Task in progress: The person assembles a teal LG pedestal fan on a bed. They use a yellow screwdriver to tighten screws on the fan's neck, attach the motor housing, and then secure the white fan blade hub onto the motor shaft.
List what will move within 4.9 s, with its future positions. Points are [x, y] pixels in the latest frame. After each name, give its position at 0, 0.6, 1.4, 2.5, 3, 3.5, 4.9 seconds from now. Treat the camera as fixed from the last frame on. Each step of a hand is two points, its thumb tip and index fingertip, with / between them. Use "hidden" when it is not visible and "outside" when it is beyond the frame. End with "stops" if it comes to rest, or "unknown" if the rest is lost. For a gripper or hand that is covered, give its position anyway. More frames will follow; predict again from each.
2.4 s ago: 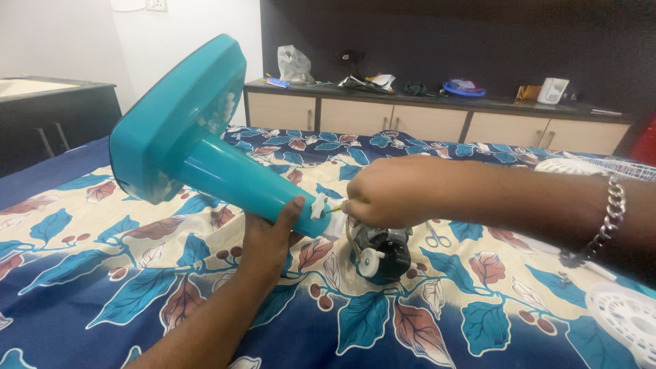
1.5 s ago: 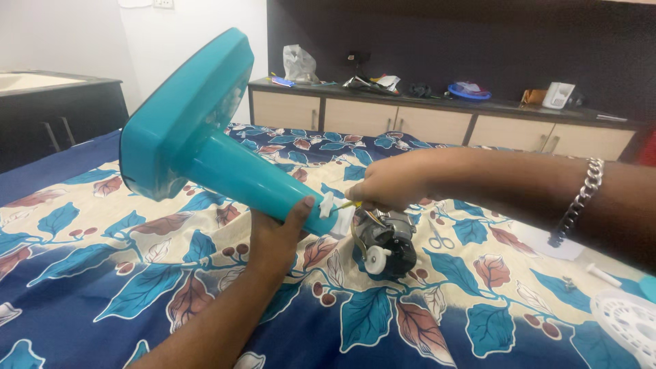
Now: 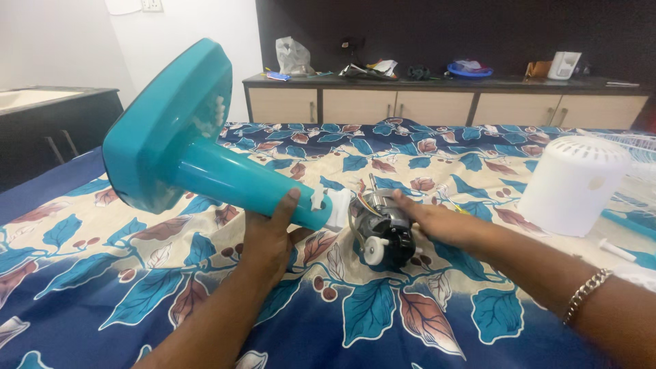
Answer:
teal fan stand with motor: [231, 176] [221, 176] [226, 188] [316, 180] [314, 184] [310, 188] [301, 193]
left hand: [295, 193]/[285, 185] [288, 191]/[286, 183] [296, 187]/[300, 181] [343, 147]/[311, 96] [328, 144]/[305, 104] [328, 137]/[296, 100] [322, 134]/[269, 72]
right hand: [400, 196]/[396, 216] [391, 205]/[385, 238] [401, 187]/[428, 148] [379, 15]/outside [334, 133]/[357, 100] [322, 92]/[318, 131] [321, 130]/[321, 92]

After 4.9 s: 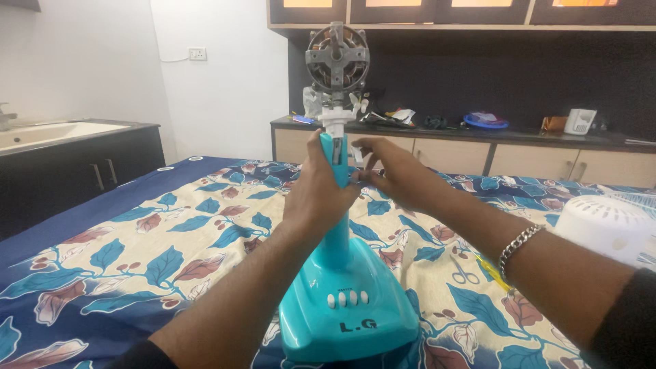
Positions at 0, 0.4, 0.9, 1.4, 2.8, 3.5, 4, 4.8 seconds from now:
teal fan stand with motor: [333, 236] [338, 224] [334, 218] [336, 218] [329, 214] [337, 218] [327, 228] [329, 221]
left hand: [357, 183]/[313, 126] [359, 181]/[320, 125] [357, 177]/[320, 122] [358, 177]/[317, 125] [350, 167]/[313, 124] [356, 164]/[320, 117] [350, 181]/[317, 130] [331, 96]/[341, 120]
right hand: [355, 178]/[356, 144] [363, 133]/[368, 159] [361, 155]/[361, 139] [362, 128]/[363, 165] [348, 146]/[347, 157] [363, 143]/[361, 128] [352, 148]/[349, 160] [357, 147]/[350, 167]

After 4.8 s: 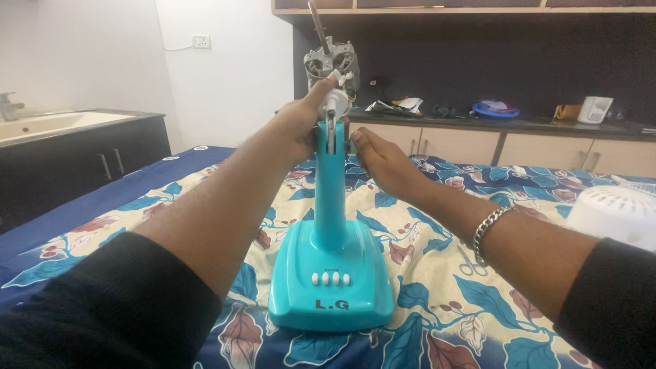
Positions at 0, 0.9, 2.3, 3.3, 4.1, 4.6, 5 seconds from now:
left hand: [332, 79]/[342, 105] [333, 78]/[341, 102] [340, 95]/[339, 69] [343, 95]/[344, 72] [340, 99]/[340, 74] [340, 100]/[341, 76] [341, 100]/[338, 72]
right hand: [358, 133]/[351, 154] [352, 146]/[349, 130] [354, 132]/[349, 151] [344, 160]/[358, 137] [356, 144]/[360, 140] [355, 129]/[364, 152] [354, 125]/[357, 126]

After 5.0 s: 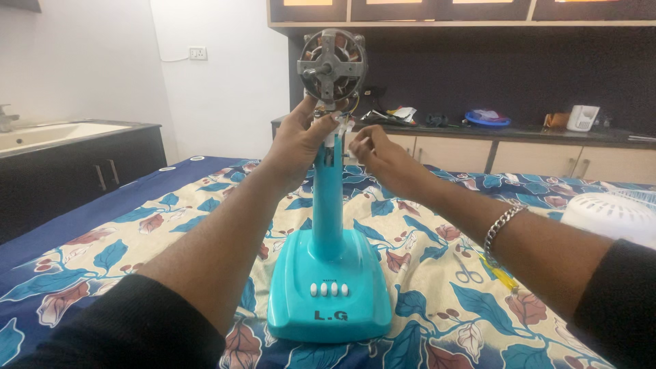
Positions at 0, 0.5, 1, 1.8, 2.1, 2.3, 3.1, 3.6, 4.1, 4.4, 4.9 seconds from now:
right hand: [352, 140]/[355, 140] [349, 140]/[351, 171] [360, 131]/[356, 149] [359, 132]/[353, 173] [350, 158]/[351, 167] [351, 141]/[353, 173] [354, 143]/[357, 175] [350, 149]/[350, 167] [357, 141]/[346, 157] [346, 160]/[344, 142] [352, 172]/[348, 144]

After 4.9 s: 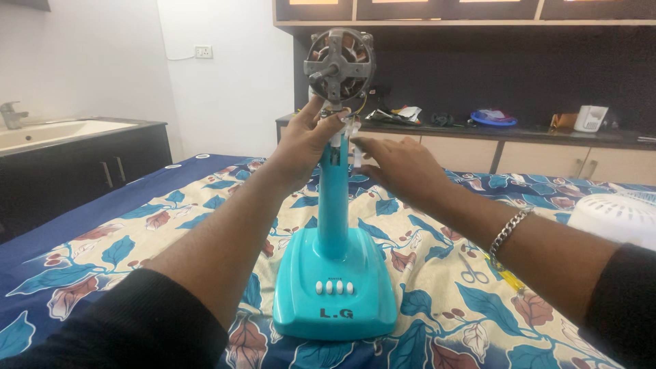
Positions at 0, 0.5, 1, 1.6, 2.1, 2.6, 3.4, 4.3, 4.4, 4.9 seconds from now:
right hand: [359, 171]/[356, 143] [354, 146]/[373, 158] [365, 157]/[361, 155] [360, 137]/[362, 171] [362, 164]/[364, 151] [355, 139]/[360, 176] [359, 145]/[365, 172] [365, 155]/[361, 153] [363, 148]/[366, 159] [357, 147]/[367, 161]

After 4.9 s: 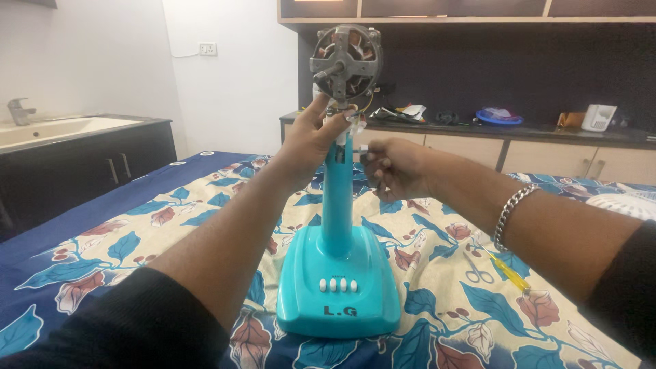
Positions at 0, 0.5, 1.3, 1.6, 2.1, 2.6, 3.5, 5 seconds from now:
teal fan stand with motor: [336, 215] [340, 213] [305, 191] [292, 208] [273, 220] [273, 221] [365, 239] [284, 229]
round white slotted motor cover plate: hidden hidden hidden hidden outside outside outside [529, 257]
left hand: [351, 114]/[348, 87] [361, 161]/[343, 117] [364, 191]/[377, 141] [340, 230]/[371, 187] [335, 256]/[372, 215] [336, 264]/[374, 218] [603, 88]/outside [397, 289]/[425, 229]
right hand: [365, 142]/[376, 157] [391, 98]/[410, 72] [426, 177]/[457, 87] [426, 234]/[439, 175] [426, 277]/[436, 218] [443, 298]/[432, 224] [643, 346]/[620, 300] [520, 245]/[506, 248]

